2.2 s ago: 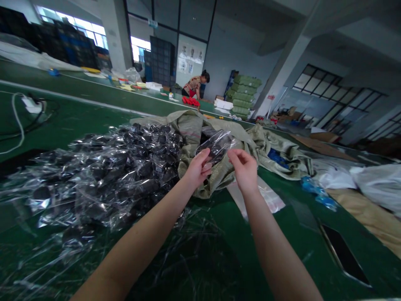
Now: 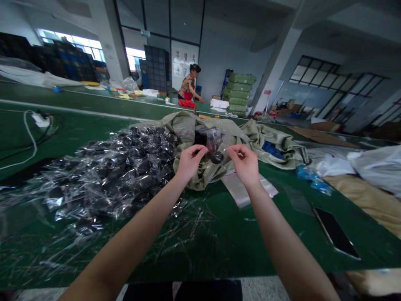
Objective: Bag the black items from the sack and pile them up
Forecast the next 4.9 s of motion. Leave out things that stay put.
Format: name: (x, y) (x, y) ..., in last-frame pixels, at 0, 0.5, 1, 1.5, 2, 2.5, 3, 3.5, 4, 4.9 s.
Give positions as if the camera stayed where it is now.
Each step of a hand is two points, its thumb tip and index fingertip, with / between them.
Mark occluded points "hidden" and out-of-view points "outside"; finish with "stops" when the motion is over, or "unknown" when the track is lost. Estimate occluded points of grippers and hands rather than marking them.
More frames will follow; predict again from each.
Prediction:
black item in clear plastic bag: (216, 150) (214, 166) (210, 175) (209, 181) (210, 183) (213, 185) (214, 187) (214, 188) (213, 188) (215, 185)
left hand: (207, 150)/(207, 151) (207, 159)/(209, 161) (202, 165)/(204, 167) (203, 168)/(200, 171) (207, 169)/(205, 173) (212, 170)/(211, 168) (219, 175)/(217, 178) (219, 176)/(218, 179) (216, 174)/(216, 175) (211, 178)/(209, 178)
right hand: (227, 149)/(227, 152) (222, 161)/(222, 165) (219, 169)/(220, 173) (220, 172)/(222, 176) (219, 175)/(218, 177) (221, 175)/(218, 176) (220, 177)/(216, 177) (219, 178)/(214, 177) (220, 178)/(215, 178) (227, 173)/(224, 174)

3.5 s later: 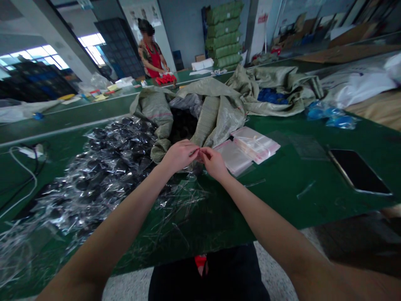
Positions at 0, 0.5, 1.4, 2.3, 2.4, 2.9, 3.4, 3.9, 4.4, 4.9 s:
left hand: (198, 151)/(199, 155) (195, 150)/(196, 151) (189, 156)/(190, 157) (184, 157)/(185, 159) (184, 158)/(185, 159) (184, 159)/(183, 157) (185, 162)/(184, 163) (192, 169)/(191, 172) (183, 158)/(182, 166) (188, 155)/(187, 158)
right hand: (199, 153)/(195, 153) (199, 153)/(196, 154) (206, 145)/(206, 147) (200, 160)/(203, 156) (201, 159)/(203, 156) (202, 160)/(202, 159) (202, 159)/(201, 158) (203, 158)/(202, 158) (206, 157)/(203, 158) (207, 157)/(204, 158)

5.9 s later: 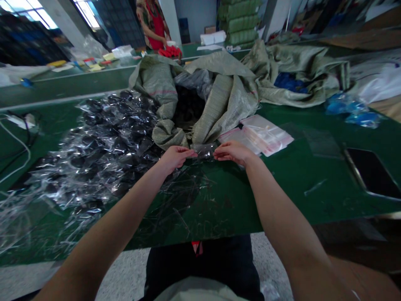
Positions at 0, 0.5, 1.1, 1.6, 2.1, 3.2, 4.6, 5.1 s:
black item in clear plastic bag: (206, 152) (204, 153) (201, 153) (203, 148) (197, 143) hidden hidden hidden
small clear plastic bag: hidden hidden hidden hidden hidden (232, 140) (216, 141) (194, 119)
left hand: (197, 151)/(195, 156) (196, 154)/(196, 157) (196, 155)/(194, 156) (201, 153)/(195, 152) (187, 140)/(184, 140) unknown
right hand: (215, 152)/(215, 152) (213, 155)/(215, 153) (210, 156)/(213, 157) (210, 150)/(211, 146) (206, 146)/(206, 143) (226, 145)/(227, 144) (223, 125)/(219, 132) (203, 97)/(205, 112)

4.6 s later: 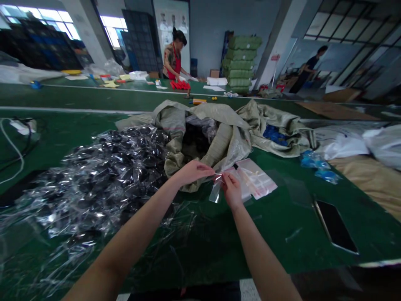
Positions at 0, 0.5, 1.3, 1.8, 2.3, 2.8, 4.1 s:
small clear plastic bag: (217, 186) (202, 167) (199, 164) (199, 160) (178, 154) (181, 154) (187, 161)
left hand: (214, 173)/(213, 173) (193, 160)/(194, 162) (197, 162)/(197, 162) (194, 161)/(192, 167) (171, 152)/(170, 156) (177, 155)/(175, 157) (183, 155)/(184, 159)
right hand: (224, 174)/(220, 177) (214, 157)/(212, 164) (201, 159)/(198, 162) (204, 162)/(206, 169) (195, 156)/(193, 153) (189, 161)/(188, 159) (190, 160)/(192, 152)

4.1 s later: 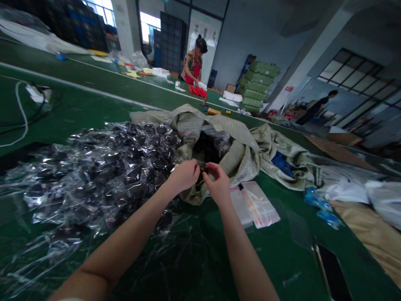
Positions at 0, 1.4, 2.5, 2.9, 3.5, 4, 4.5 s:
small clear plastic bag: (200, 174) (208, 161) (209, 167) (212, 160) (209, 166) (204, 171) (200, 169)
round black item: (204, 168) (212, 150) (210, 165) (212, 160) (208, 168) (201, 176) (198, 176)
left hand: (198, 166)/(197, 170) (199, 157)/(198, 161) (203, 155)/(204, 160) (205, 151)/(206, 156) (205, 161)/(203, 165) (202, 163)/(203, 166) (200, 158)/(200, 160)
right hand: (204, 173)/(207, 165) (219, 153)/(215, 144) (214, 163)/(215, 166) (221, 153)/(221, 159) (216, 158)/(216, 163) (212, 160)/(214, 163) (207, 170)/(208, 170)

